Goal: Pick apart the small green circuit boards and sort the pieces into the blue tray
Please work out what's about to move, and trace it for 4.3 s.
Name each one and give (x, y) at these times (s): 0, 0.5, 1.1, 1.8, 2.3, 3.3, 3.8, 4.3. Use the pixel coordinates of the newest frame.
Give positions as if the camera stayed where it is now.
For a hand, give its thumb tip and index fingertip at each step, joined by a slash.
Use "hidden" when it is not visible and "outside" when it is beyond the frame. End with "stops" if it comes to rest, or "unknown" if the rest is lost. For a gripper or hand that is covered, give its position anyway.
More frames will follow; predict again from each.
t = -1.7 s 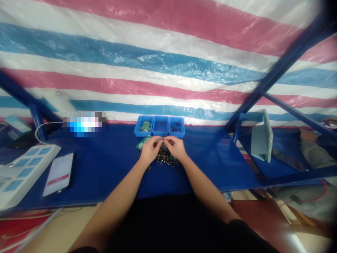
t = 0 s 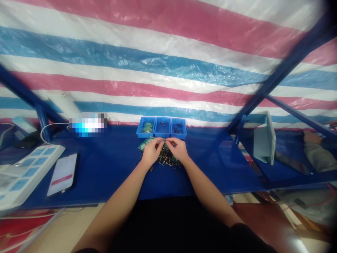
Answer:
small green circuit board: (165, 141) (165, 140) (164, 141) (162, 141) (155, 137) (158, 139) (158, 139) (162, 140)
left hand: (163, 143)/(163, 140) (163, 143)/(164, 142) (162, 142)/(163, 142) (162, 143)/(163, 144) (155, 140)/(156, 138) (157, 141)/(158, 140) (158, 142)/(159, 140) (161, 143)/(162, 140)
right hand: (168, 143)/(166, 141) (168, 143)/(166, 140) (168, 142)/(167, 141) (176, 134)/(177, 130) (184, 134)/(186, 130) (176, 141)/(175, 140) stops

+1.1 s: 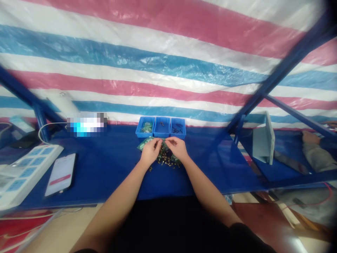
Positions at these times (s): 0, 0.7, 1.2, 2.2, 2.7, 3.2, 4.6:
small green circuit board: (163, 141) (162, 141) (154, 137) (157, 139) (158, 139) (161, 139) (164, 142)
left hand: (161, 142)/(162, 142) (161, 143)/(162, 143) (154, 140)/(155, 138) (156, 141)/(157, 139) (157, 141)/(158, 140) (160, 143)/(161, 140) (163, 143)/(164, 143)
right hand: (167, 142)/(166, 141) (175, 134)/(177, 129) (184, 134)/(186, 130) (176, 141)/(174, 139) (176, 141)/(175, 140) (175, 140)/(173, 141) (166, 144)/(165, 142)

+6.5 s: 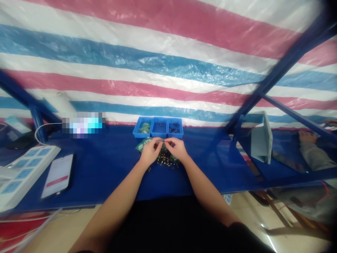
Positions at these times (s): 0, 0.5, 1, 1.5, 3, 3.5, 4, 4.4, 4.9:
right hand: (166, 143)/(164, 142) (166, 144)/(164, 141) (166, 143)/(165, 142) (166, 143)/(164, 142) (166, 144)/(164, 142) (166, 143)/(164, 141) (167, 143)/(165, 141) (172, 135)/(172, 132) (175, 140)/(174, 139)

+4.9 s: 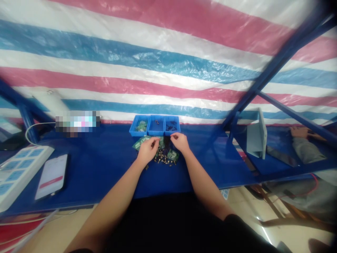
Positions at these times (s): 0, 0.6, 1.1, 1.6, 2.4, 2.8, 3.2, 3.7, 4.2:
right hand: (172, 137)/(171, 137) (168, 143)/(167, 139) (163, 142)/(163, 137) (161, 145)/(160, 138) (163, 143)/(161, 142) stops

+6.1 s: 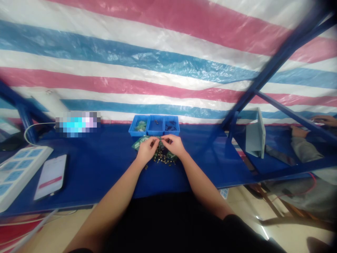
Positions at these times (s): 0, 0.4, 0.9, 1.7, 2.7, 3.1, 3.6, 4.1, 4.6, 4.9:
right hand: (163, 141)/(161, 139) (164, 141)/(161, 139) (163, 141)/(161, 139) (163, 141)/(161, 139) (170, 137)/(168, 135) (173, 141)/(172, 139) (171, 141)/(170, 142) (171, 138)/(170, 139) (166, 138)/(165, 138) (165, 138)/(165, 139)

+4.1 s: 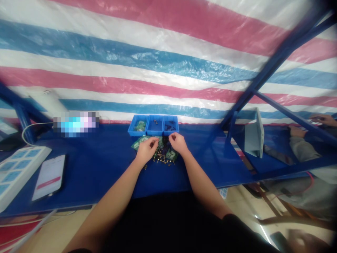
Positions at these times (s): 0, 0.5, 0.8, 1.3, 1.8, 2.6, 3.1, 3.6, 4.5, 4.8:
right hand: (170, 137)/(170, 139) (165, 138)/(165, 138) (164, 138)/(164, 139) (163, 139)/(163, 138) stops

